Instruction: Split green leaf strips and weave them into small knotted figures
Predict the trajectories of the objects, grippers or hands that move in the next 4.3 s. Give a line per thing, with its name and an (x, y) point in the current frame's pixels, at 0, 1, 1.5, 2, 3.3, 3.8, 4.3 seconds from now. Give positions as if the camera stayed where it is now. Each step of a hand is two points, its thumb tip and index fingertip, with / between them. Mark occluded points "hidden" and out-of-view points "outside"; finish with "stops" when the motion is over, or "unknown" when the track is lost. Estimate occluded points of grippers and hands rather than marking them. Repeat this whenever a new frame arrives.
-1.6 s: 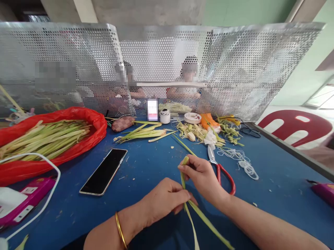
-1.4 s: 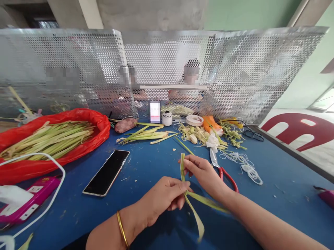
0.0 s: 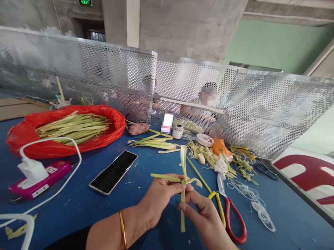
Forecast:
knotted green leaf strips: (185, 182) (182, 184) (185, 187) (188, 198) (180, 179) (182, 184) (191, 195)
left hand: (188, 185)/(190, 180) (187, 183)/(184, 185) (187, 178)/(190, 191) (197, 201)/(193, 208) (184, 173)/(186, 182) (189, 185)/(187, 186) (199, 197)/(195, 205)
right hand: (180, 201)/(187, 215) (191, 198)/(191, 211) (195, 179)/(192, 187) (198, 176)/(195, 182) (191, 188)/(189, 195) (185, 194)/(189, 210) (193, 181)/(195, 195)

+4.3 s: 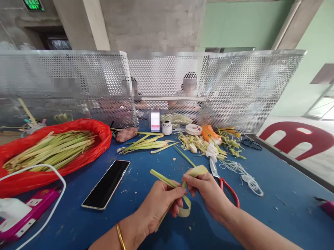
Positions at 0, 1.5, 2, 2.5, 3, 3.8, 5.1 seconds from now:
knotted green leaf strips: (182, 187) (180, 171) (181, 175) (187, 184) (188, 194) (177, 173) (176, 169)
left hand: (189, 187)/(188, 196) (183, 174)/(184, 172) (182, 173)/(184, 175) (190, 185)/(191, 191) (195, 203)/(196, 213) (182, 169)/(182, 174) (170, 161)/(179, 167)
right hand: (181, 174)/(186, 186) (186, 177)/(186, 176) (183, 178)/(189, 193) (188, 169)/(192, 182) (184, 182)/(190, 192) (181, 178)/(185, 190) (194, 164)/(190, 165)

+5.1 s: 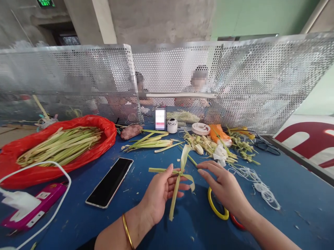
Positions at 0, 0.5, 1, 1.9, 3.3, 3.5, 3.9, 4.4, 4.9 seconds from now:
knotted green leaf strips: (180, 174) (184, 178) (186, 182) (180, 179) (192, 195) (192, 195) (183, 182) (183, 177) (183, 178)
left hand: (173, 164)/(183, 171) (186, 176)/(188, 177) (189, 180)/(190, 181) (183, 174)/(185, 175) (197, 195)/(195, 194) (198, 194)/(196, 194) (188, 179)/(186, 179) (186, 177)/(186, 172) (189, 181)/(186, 175)
right hand: (200, 169)/(196, 170) (190, 179)/(184, 180) (190, 185)/(190, 189) (194, 177)/(188, 180) (191, 179)/(195, 192) (191, 179)/(196, 193) (189, 182)/(194, 193) (184, 190)/(187, 200) (192, 181)/(191, 184)

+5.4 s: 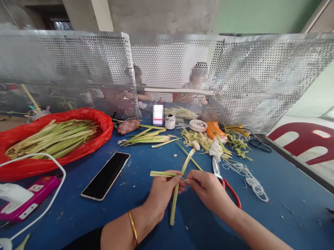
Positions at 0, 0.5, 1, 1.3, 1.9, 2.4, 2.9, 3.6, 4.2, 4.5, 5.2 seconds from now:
knotted green leaf strips: (180, 177) (193, 182) (187, 189) (178, 182) (175, 188) (164, 163) (180, 184) (163, 166) (166, 169) (171, 169) (170, 166)
left hand: (181, 175)/(181, 173) (180, 186)/(184, 179) (188, 179)/(187, 186) (185, 180)/(183, 190) (186, 175)/(182, 190) (164, 154)/(170, 159) (188, 178)/(186, 192) (165, 157)/(171, 161) (172, 163)/(173, 166) (172, 163)/(175, 164) (167, 160)/(171, 160)
right hand: (188, 178)/(190, 189) (193, 164)/(196, 175) (182, 170)/(186, 180) (172, 163)/(178, 171) (175, 165)/(178, 171) (167, 191)/(164, 193) (175, 166)/(180, 171) (170, 184)/(162, 182) (165, 192)/(159, 193) (179, 163)/(179, 167) (178, 166)/(176, 167)

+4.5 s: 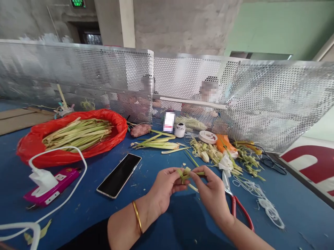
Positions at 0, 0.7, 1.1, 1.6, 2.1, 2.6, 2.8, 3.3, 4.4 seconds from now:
knotted green leaf strips: (185, 176) (184, 172) (183, 173) (179, 170) (184, 177) (183, 175) (184, 175) (185, 177) (185, 172)
left hand: (186, 169)/(188, 171) (181, 166)/(185, 166) (181, 167)/(185, 168) (178, 165)/(183, 166) (187, 170)/(189, 172) (190, 167)/(186, 174) (189, 166)/(182, 175) (190, 171)/(190, 173) (191, 174)/(190, 174)
right hand: (193, 171)/(193, 175) (193, 173)/(190, 174) (191, 184)/(185, 183) (192, 185)/(183, 180) (192, 183)/(187, 185) (187, 176)/(187, 180) (189, 176)/(186, 178) (190, 173)/(191, 177) (189, 170)/(194, 180)

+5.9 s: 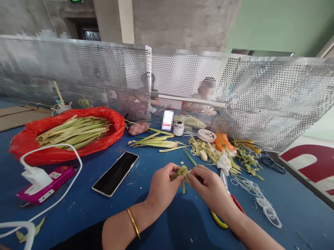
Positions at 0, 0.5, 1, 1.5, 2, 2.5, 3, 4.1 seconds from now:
knotted green leaf strips: (183, 173) (184, 176) (186, 182) (188, 187) (192, 199) (196, 190) (190, 181) (175, 166)
left hand: (184, 176)/(183, 174) (187, 179)/(186, 179) (183, 184)/(188, 182) (184, 187)/(189, 187) (190, 203)/(189, 206) (198, 194)/(201, 200) (196, 184)/(195, 190) (181, 163)/(180, 173)
right hand: (188, 173)/(194, 185) (190, 174)/(187, 167) (189, 173)/(186, 179) (191, 176)/(192, 182) (194, 172)/(196, 178) (196, 159)/(198, 167) (195, 160)/(192, 162) (170, 184)/(168, 186)

